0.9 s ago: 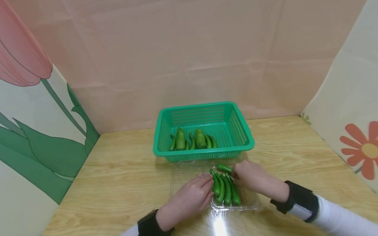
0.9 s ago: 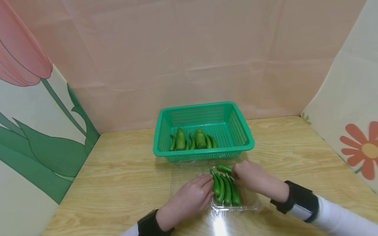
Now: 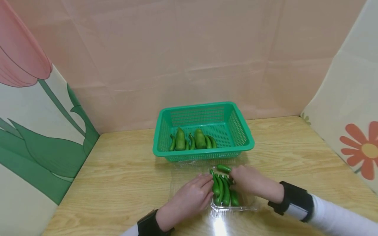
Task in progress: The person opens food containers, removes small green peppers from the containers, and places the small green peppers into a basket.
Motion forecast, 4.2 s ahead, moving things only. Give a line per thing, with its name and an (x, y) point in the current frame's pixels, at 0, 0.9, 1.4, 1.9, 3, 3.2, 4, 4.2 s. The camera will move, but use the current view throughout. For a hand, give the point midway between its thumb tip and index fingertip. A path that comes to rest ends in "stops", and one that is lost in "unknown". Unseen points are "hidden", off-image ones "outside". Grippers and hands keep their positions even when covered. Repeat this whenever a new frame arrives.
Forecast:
small green pepper: (234, 194) (235, 194) (237, 191) (237, 190) (232, 165) (230, 160) (219, 133) (216, 128)
right hand: (242, 187) (242, 187) (240, 183) (239, 182) (236, 157) (235, 151) (225, 126) (222, 122)

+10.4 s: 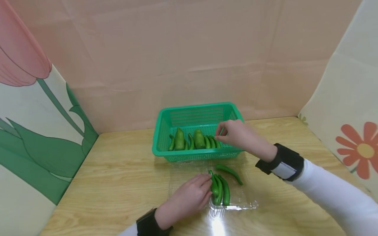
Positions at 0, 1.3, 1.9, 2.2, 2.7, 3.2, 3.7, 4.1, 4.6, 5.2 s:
small green pepper: (226, 190) (226, 190) (225, 192) (225, 192) (226, 193) (228, 193) (230, 190) (231, 185) (230, 168) (225, 148)

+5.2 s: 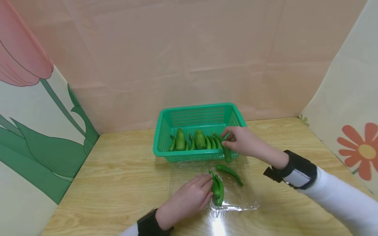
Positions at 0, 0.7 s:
small green pepper: (226, 149) (219, 131)
right hand: (232, 141) (225, 124)

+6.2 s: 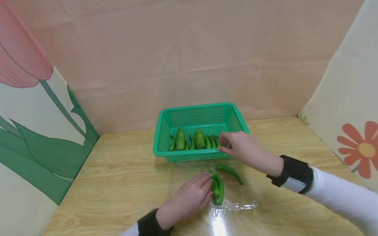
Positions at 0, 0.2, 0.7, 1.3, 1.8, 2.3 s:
curved small green pepper: (232, 172) (232, 172) (232, 172) (232, 172) (231, 177) (228, 181)
right hand: (229, 148) (229, 158) (233, 166) (235, 169) (234, 173) (234, 174)

